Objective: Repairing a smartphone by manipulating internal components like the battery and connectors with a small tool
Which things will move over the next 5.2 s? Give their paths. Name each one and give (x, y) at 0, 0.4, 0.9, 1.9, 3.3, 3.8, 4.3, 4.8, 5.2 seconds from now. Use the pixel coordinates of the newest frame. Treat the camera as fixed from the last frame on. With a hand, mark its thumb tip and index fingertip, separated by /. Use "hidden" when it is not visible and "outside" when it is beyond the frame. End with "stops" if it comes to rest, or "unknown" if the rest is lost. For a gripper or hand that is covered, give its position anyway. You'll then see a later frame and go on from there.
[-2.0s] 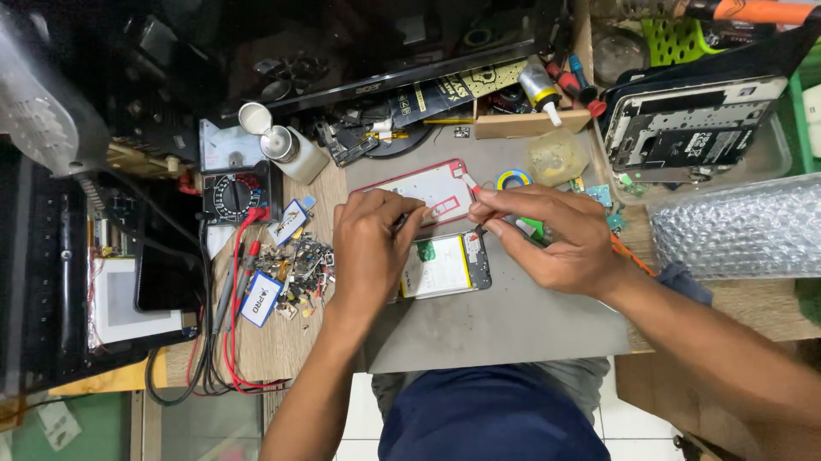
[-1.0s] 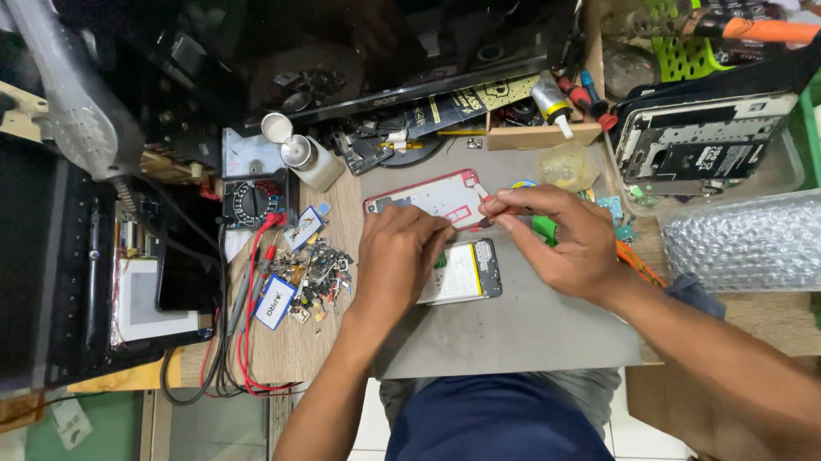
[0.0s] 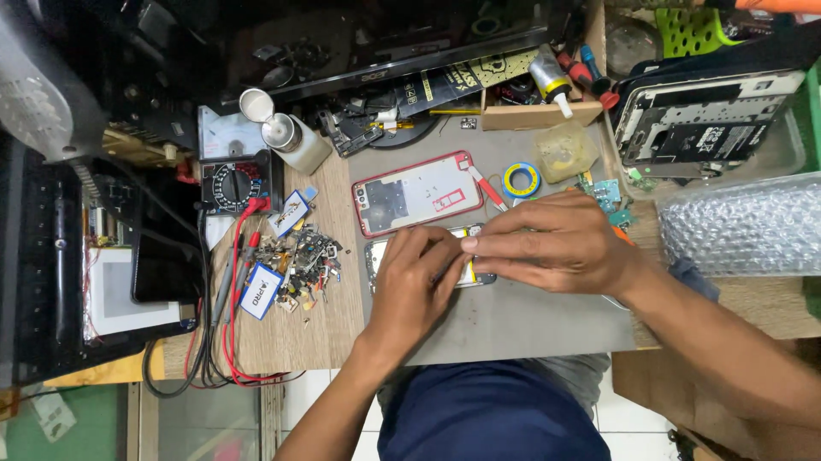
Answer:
small red precision screwdriver: (472, 257) (464, 262) (466, 261) (467, 252) (497, 229) (495, 231) (498, 232) (486, 240) (485, 240)
left hand: (467, 255)/(467, 249) (464, 258)/(465, 251) (465, 258)/(462, 255) (459, 256)/(459, 256) (477, 256)/(476, 247) (431, 215)/(431, 201) (429, 221)/(430, 209) (461, 261)/(463, 254) (460, 260)/(462, 254)
right hand: (481, 256)/(470, 252) (482, 268)/(465, 264) (476, 267)/(464, 263) (484, 258)/(467, 252) (498, 232)/(498, 197) (497, 222)/(496, 196) (495, 223)/(487, 198) (489, 239)/(477, 225) (488, 239)/(477, 224)

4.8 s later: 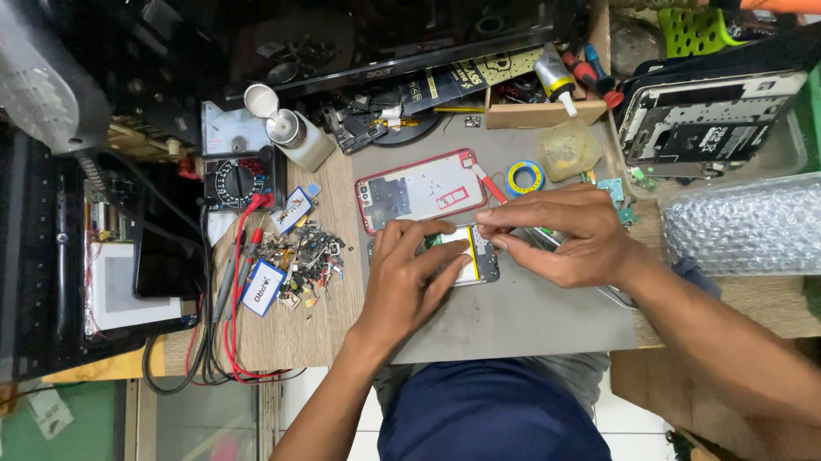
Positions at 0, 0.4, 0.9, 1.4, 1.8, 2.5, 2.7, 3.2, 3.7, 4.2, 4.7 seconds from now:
small red precision screwdriver: (491, 236) (490, 236) (489, 258) (484, 262) (480, 265) (475, 261) (486, 250) (475, 255) (488, 249) (502, 237) (496, 239)
left hand: (465, 258)/(467, 251) (463, 257)/(465, 250) (463, 255)/(465, 249) (465, 257)/(467, 248) (463, 257)/(466, 248) (463, 257)/(466, 248) (463, 257)/(466, 249) (466, 257)/(466, 249) (474, 258)/(476, 251) (479, 259)/(487, 249) (474, 256)/(485, 246)
right hand: (494, 235)/(482, 221) (493, 235)/(482, 219) (493, 257)/(490, 263) (495, 259)/(488, 266) (503, 266)/(483, 273) (495, 259)/(480, 257) (502, 253)/(480, 249) (498, 258)/(477, 251) (497, 252)/(476, 237) (504, 240)/(485, 213) (505, 239)/(483, 222)

